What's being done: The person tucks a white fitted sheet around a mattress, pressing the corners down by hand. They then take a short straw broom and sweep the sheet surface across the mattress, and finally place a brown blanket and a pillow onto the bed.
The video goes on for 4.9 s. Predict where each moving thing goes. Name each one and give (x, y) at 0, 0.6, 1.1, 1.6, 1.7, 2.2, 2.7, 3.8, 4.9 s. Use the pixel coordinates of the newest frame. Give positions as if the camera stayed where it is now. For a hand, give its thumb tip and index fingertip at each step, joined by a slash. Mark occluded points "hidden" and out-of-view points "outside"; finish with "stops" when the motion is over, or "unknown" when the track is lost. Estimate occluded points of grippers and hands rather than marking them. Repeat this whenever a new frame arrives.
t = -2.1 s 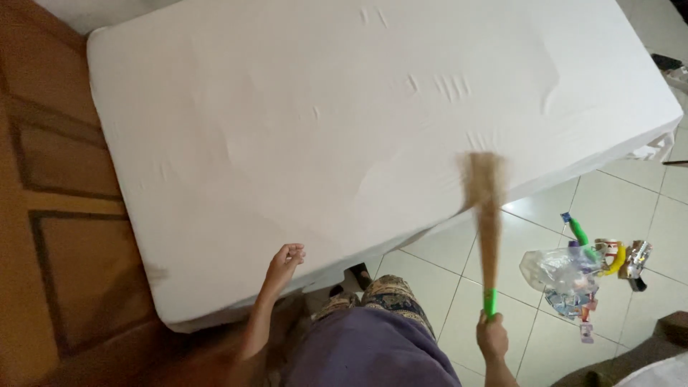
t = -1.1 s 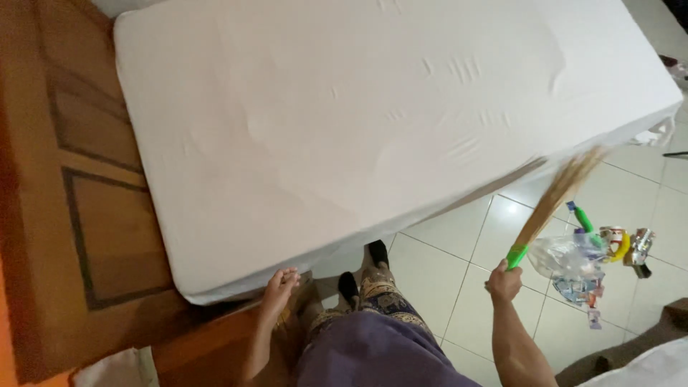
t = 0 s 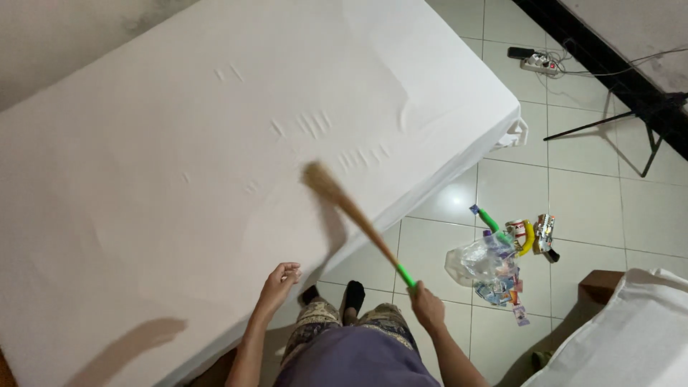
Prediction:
straw broom with green handle: (362, 226) (369, 188) (457, 112) (543, 72) (516, 66) (530, 45) (529, 108) (338, 76) (228, 140)
left hand: (296, 272)/(297, 267) (318, 207)/(318, 206) (326, 174)/(326, 175) (357, 148)/(352, 151) (368, 142)/(363, 145) (386, 139)/(379, 142) (391, 133)/(384, 137) (340, 205)/(334, 210) (244, 177)/(243, 182)
right hand: (411, 287)/(421, 289) (421, 247)/(430, 250) (459, 176)/(465, 184) (516, 126)/(516, 139) (501, 127)/(505, 137) (514, 95)/(515, 107) (529, 150)/(533, 159) (390, 123)/(396, 125) (294, 139)/(300, 137)

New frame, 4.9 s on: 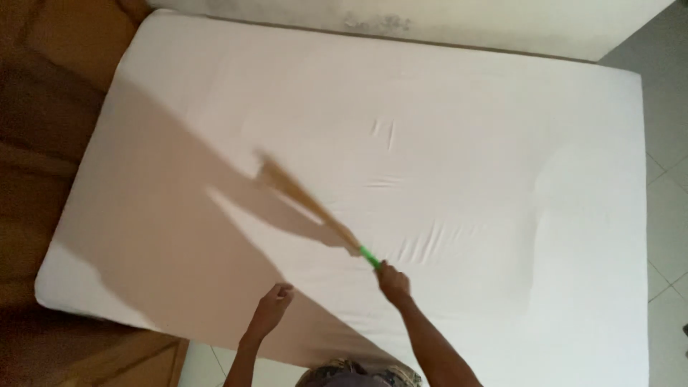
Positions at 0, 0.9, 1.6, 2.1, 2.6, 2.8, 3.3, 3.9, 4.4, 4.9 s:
straw broom with green handle: (323, 215) (547, 315) outside outside outside outside (524, 375) (628, 375) outside outside
left hand: (291, 293)/(290, 288) (332, 296)/(329, 287) (395, 355)/(389, 341) outside outside outside outside outside outside outside
right hand: (378, 269)/(387, 269) outside outside outside outside outside outside outside outside outside

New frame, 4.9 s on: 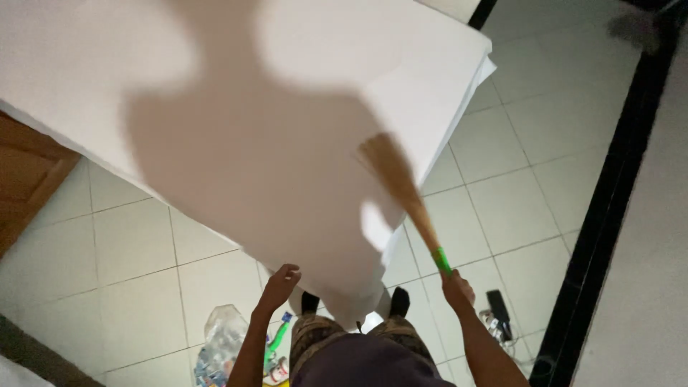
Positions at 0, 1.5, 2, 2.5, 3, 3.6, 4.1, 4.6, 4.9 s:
straw broom with green handle: (414, 210) (483, 147) (417, 127) (463, 92) (464, 36) (404, 30) (407, 4) outside (354, 22)
left hand: (299, 273)/(297, 267) (358, 186)/(353, 185) (364, 176)/(357, 177) (420, 136)/(411, 140) (444, 135)/(434, 140) (430, 169)/(420, 174) (413, 170)/(404, 176) (422, 177)/(414, 184) (426, 149)/(418, 158)
right hand: (440, 270)/(451, 275) (486, 199)/(491, 211) (465, 172)/(471, 174) (519, 131)/(521, 136) (512, 83)/(513, 89) (461, 65)/(463, 70) (449, 54)/(452, 59) (443, 21)/(448, 27) (412, 29)/(417, 26)

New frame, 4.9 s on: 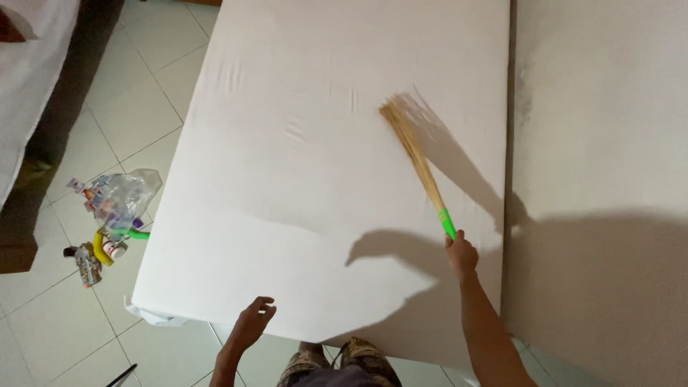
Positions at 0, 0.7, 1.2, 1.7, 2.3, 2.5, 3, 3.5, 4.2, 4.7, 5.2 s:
straw broom with green handle: (421, 170) (489, 247) (492, 232) (305, 212) (222, 181) (270, 117) (201, 148) (305, 158) (295, 119) (255, 138) (387, 178)
left hand: (274, 308)/(271, 303) (291, 310)/(287, 304) (279, 319)/(275, 314) (247, 312)/(246, 307) (160, 299)/(161, 296) (133, 299)/(136, 296) (124, 330)/(128, 328) (125, 323)/(129, 321) (138, 315)/(140, 312) (168, 305)/(170, 301) (202, 294)/(204, 289)
right hand: (450, 236)/(461, 239) (466, 320)/(473, 326) (462, 308)/(473, 315) (348, 276)/(357, 273) (271, 233)/(271, 215) (294, 198)/(300, 182) (240, 200)/(240, 184) (286, 230)/(299, 219) (291, 170)/(299, 163) (290, 215)/(300, 208) (380, 257)/(391, 261)

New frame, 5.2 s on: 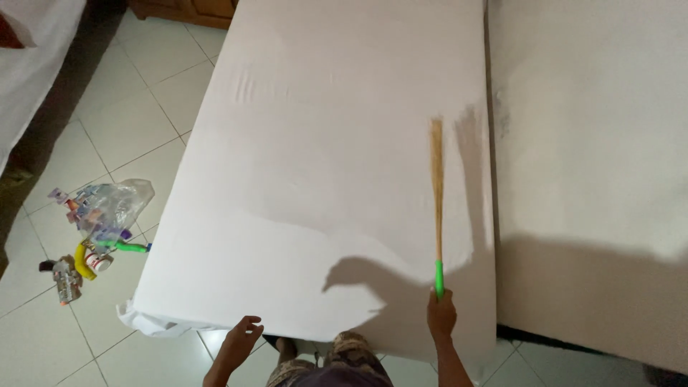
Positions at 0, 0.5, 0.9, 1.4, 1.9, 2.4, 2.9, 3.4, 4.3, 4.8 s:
straw broom with green handle: (437, 210) (490, 186) (494, 160) (469, 177) (451, 230) (272, 244) (211, 285) (220, 204) (118, 183) (168, 146)
left hand: (260, 328)/(257, 322) (263, 331)/(258, 326) (272, 310)/(267, 306) (277, 309)/(273, 305) (265, 313)/(261, 307) (212, 342)/(210, 336) (152, 366)/(153, 360) (62, 373)/(70, 365) (4, 275)/(16, 270) (4, 190)/(16, 188)
right hand: (433, 288)/(442, 291) (467, 240)/(471, 250) (469, 217)/(472, 227) (454, 257)/(459, 261) (414, 312)/(426, 311) (336, 305)/(342, 294) (273, 338)/(277, 326) (222, 269)/(230, 265) (128, 257)/(141, 253) (124, 228)/(136, 229)

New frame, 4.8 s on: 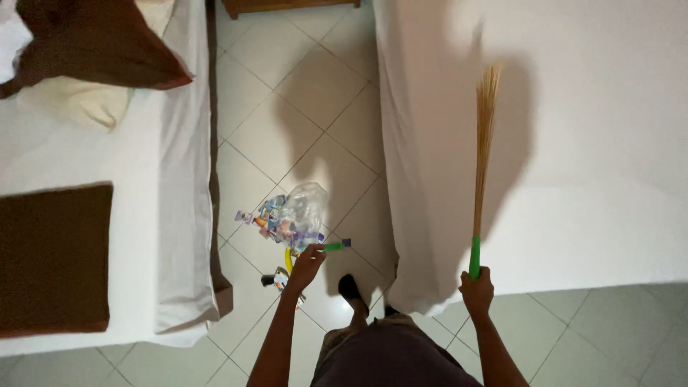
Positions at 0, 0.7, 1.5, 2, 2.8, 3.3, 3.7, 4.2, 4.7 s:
straw broom with green handle: (480, 177) (486, 121) outside outside hidden hidden hidden hidden hidden
white fitted sheet: (548, 134) (548, 134) (548, 134) (548, 134) (548, 134) (548, 134) (540, 169) (546, 188) (540, 184)
left hand: (326, 256)/(324, 250) (322, 174)/(323, 171) (422, 37)/(423, 39) outside (437, 210)/(460, 206) (434, 239)/(474, 229) (433, 242)/(472, 225) stops
right hand: (463, 272)/(472, 271) (441, 187)/(456, 191) (408, 45)/(421, 40) (404, 172)/(406, 177) (403, 274)/(400, 273) (409, 315)/(402, 306) (434, 322)/(429, 303) (444, 338)/(450, 313) (440, 334)/(440, 327)

